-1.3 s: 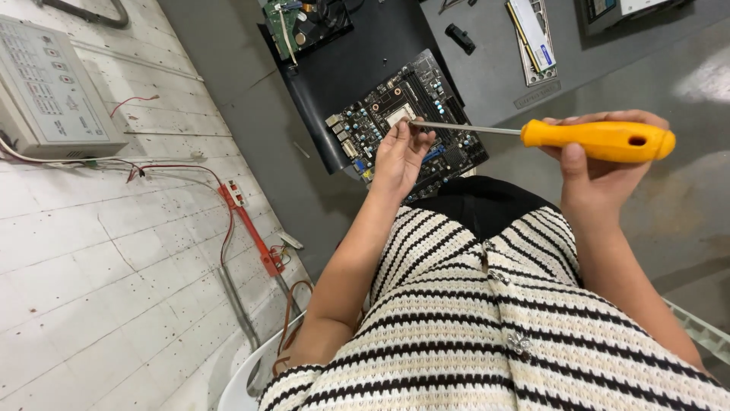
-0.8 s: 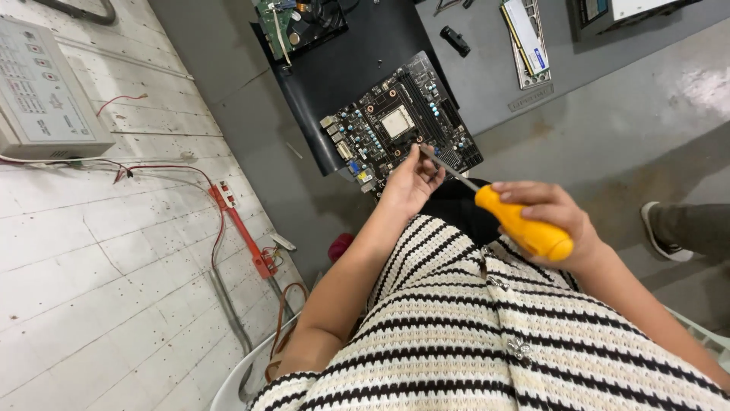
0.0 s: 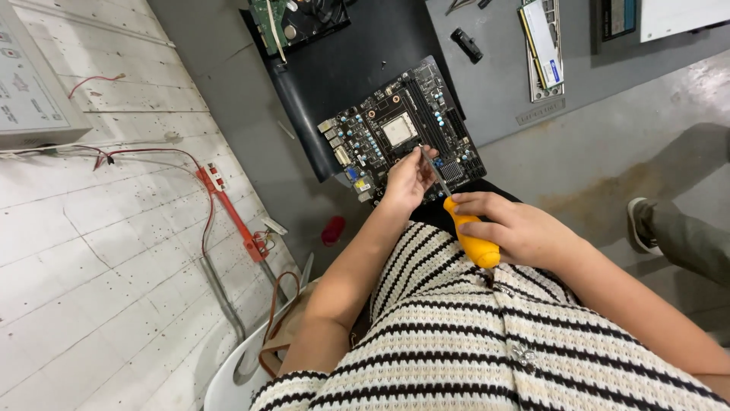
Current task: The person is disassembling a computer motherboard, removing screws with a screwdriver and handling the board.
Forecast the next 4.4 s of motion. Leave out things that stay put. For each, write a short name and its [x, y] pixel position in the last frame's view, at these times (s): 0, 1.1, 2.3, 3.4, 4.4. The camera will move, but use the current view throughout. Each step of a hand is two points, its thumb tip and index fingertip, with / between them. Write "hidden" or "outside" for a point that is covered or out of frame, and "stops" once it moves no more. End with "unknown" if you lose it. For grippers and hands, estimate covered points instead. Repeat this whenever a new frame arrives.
yellow-handled screwdriver: [465, 223] [473, 205] [464, 166] [462, 167] [459, 177]
right hand: [472, 254]/[457, 228] [475, 224]/[471, 200] [457, 175]/[465, 146] [453, 178]/[470, 150] [451, 188]/[467, 160]

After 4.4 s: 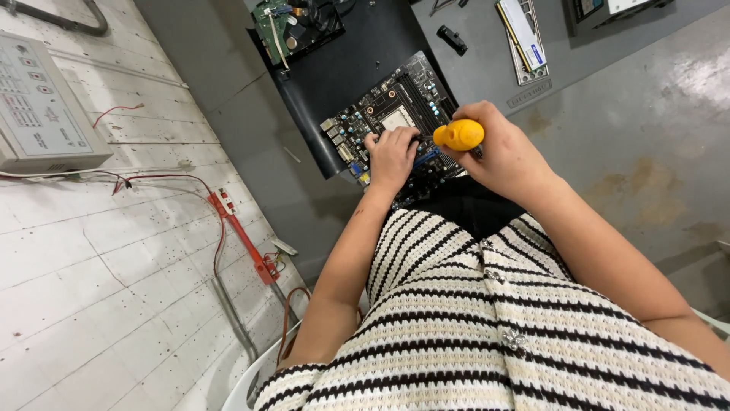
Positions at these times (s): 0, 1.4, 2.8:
yellow-handled screwdriver: [455, 135] [447, 89] [459, 117]
right hand: [449, 148]/[460, 115] [431, 114]/[448, 70] [444, 136]/[460, 98]

